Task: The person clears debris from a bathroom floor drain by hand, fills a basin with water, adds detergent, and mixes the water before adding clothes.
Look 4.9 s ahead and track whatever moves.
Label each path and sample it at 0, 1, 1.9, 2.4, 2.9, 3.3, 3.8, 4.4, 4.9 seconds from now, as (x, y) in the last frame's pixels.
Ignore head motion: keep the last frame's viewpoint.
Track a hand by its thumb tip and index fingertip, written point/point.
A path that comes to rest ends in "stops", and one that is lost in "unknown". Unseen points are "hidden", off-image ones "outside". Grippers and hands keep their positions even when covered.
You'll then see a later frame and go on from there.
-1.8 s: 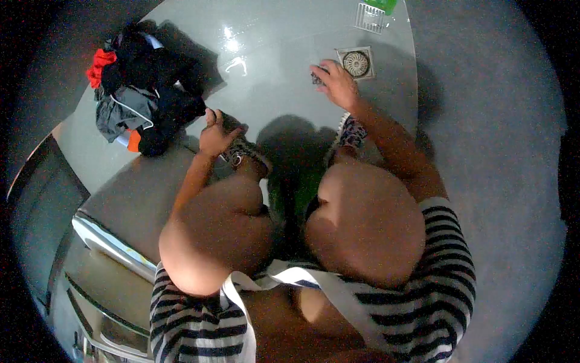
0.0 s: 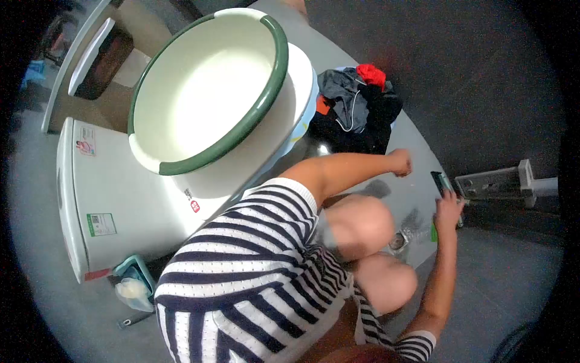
white basin with green rim: (208, 93) (468, 81) (458, 216) (459, 209) (436, 178) (400, 138) (388, 133) (387, 133) (381, 131)
left hand: (408, 176)/(408, 175) (378, 43)/(380, 40) (173, 73)/(169, 72) (283, 15)/(283, 20) (407, 153)/(404, 157) (375, 130)/(371, 134) (369, 125)/(363, 128) (367, 124)/(361, 125) (363, 119)/(358, 121)
right hand: (435, 201)/(440, 189) (510, 187)/(505, 177) (466, 284)/(462, 282) (457, 272)/(452, 267) (492, 287)/(491, 282) unknown

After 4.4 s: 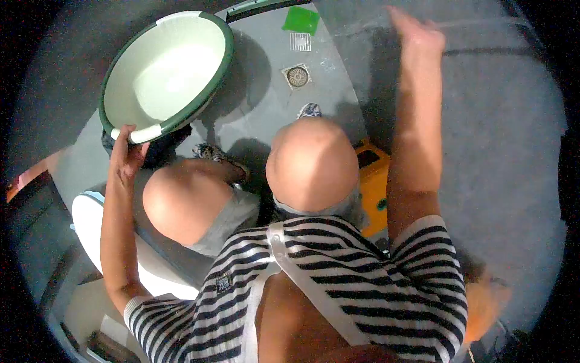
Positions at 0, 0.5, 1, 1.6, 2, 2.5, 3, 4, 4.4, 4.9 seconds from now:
white basin with green rim: (167, 77) (167, 79) (160, 82) (158, 81) (164, 76) (153, 80) (122, 83) (168, 84) (183, 81) (183, 81)
orange plastic stool: (373, 189) (373, 189) (373, 189) (373, 189) (373, 189) (367, 185) (372, 166) (134, 57) (33, 196) hidden
left hand: (134, 125)/(139, 126) (132, 124)/(137, 127) (126, 125)/(129, 128) (124, 126)/(128, 132) (124, 121)/(129, 123) (110, 131)/(115, 135) (91, 149)/(101, 147) (137, 121)/(141, 121) (68, 134)/(92, 110) (29, 185)/(40, 157)
right hand: (412, 7)/(400, 4) (367, 16)/(352, 13) (332, 40)/(320, 37) (265, 90)/(257, 72) (314, 84)/(323, 72) (336, 119)/(337, 116) (351, 147)/(362, 149) outside outside unknown

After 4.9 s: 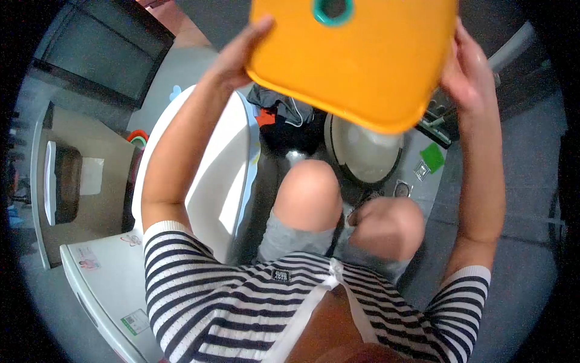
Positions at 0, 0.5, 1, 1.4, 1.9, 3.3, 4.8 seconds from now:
white basin with green rim: (364, 152) (364, 152) (364, 152) (364, 152) (364, 152) (423, 143) (407, 138)
orange plastic stool: (349, 50) (209, 29) (210, 62) (231, 62) (243, 77) (234, 71) (234, 71)
white square drain grate: (422, 170) (422, 170) (422, 170) (409, 183) (403, 192) (413, 188) (413, 188)
green silicone drain cover: (431, 157) (431, 157) (431, 157) (431, 157) (431, 157) (430, 157) (405, 184)
left hand: (267, 24)/(285, 33) (185, 43)/(203, 57) (213, 42)/(209, 53) (226, 44)/(220, 53) (263, 41)/(257, 44) (360, 130)/(355, 126) (344, 134)/(341, 132)
right hand: (457, 26)/(433, 17) (439, 168)/(434, 165) (407, 200)/(413, 193) (408, 192)/(412, 182) (396, 204)/(403, 194) (424, 173)/(435, 169) (408, 182)/(419, 173)

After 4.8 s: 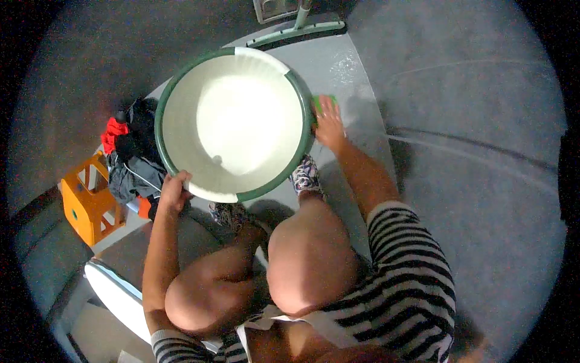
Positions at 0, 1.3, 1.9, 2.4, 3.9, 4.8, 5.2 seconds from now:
white basin with green rim: (234, 124) (234, 125) (233, 125) (235, 124) (304, 119) (310, 112) (310, 112)
green silicone drain cover: (322, 107) (325, 149) (342, 124) (322, 138) hidden hidden hidden
left hand: (187, 174)/(188, 168) (189, 173)/(190, 172) (191, 175)/(191, 170) (191, 174)/(190, 168) (248, 154)/(248, 149) (147, 173)/(155, 159) (180, 202)/(186, 191)
right hand: (316, 119)/(319, 99) (330, 152)/(346, 138) (345, 150)/(345, 135) (322, 136)/(332, 121) (388, 188)/(378, 184) (397, 156)/(394, 143) (392, 171)/(391, 151)

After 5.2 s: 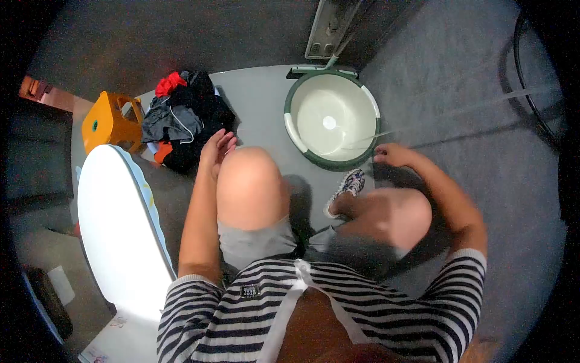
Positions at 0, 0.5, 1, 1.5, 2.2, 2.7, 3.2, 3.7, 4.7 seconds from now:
white basin with green rim: (333, 119) (333, 119) (333, 119) (333, 119) (333, 119) (333, 119) (333, 119) (333, 119) (320, 129)
long-handled mint green floor brush: (327, 66) (327, 66) (381, 21) (414, 51) (434, 30) (456, 22) (440, 48) (409, 73) (409, 73)
left hand: (221, 132)/(226, 131) (223, 125)/(227, 123) (251, 143)/(252, 145) (261, 133)/(262, 137) (263, 176)/(259, 167) (266, 167)/(269, 165) (259, 179)/(256, 170) (261, 164)/(258, 160) (242, 190)/(243, 190)
right hand: (374, 158)/(375, 148) (341, 51)/(345, 48) outside (427, 22)/(436, 25) outside unknown

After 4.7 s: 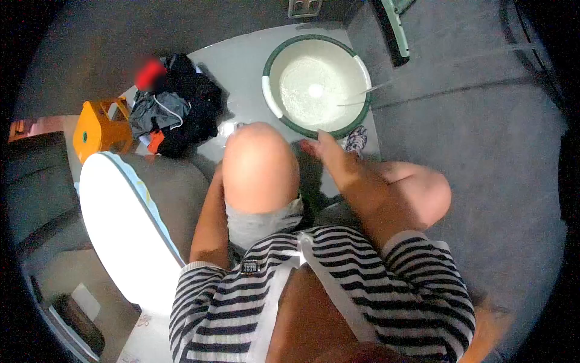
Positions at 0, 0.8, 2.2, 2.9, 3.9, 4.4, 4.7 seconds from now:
white basin with green rim: (317, 87) (330, 92) stops
left hand: (239, 156)/(240, 157) (252, 242)/(244, 242) unknown
right hand: (319, 127)/(312, 134) (387, 244)/(389, 237) (354, 119)/(349, 118) (257, 107)/(251, 92) (230, 85)/(236, 84) (303, 27)/(321, 35) outside

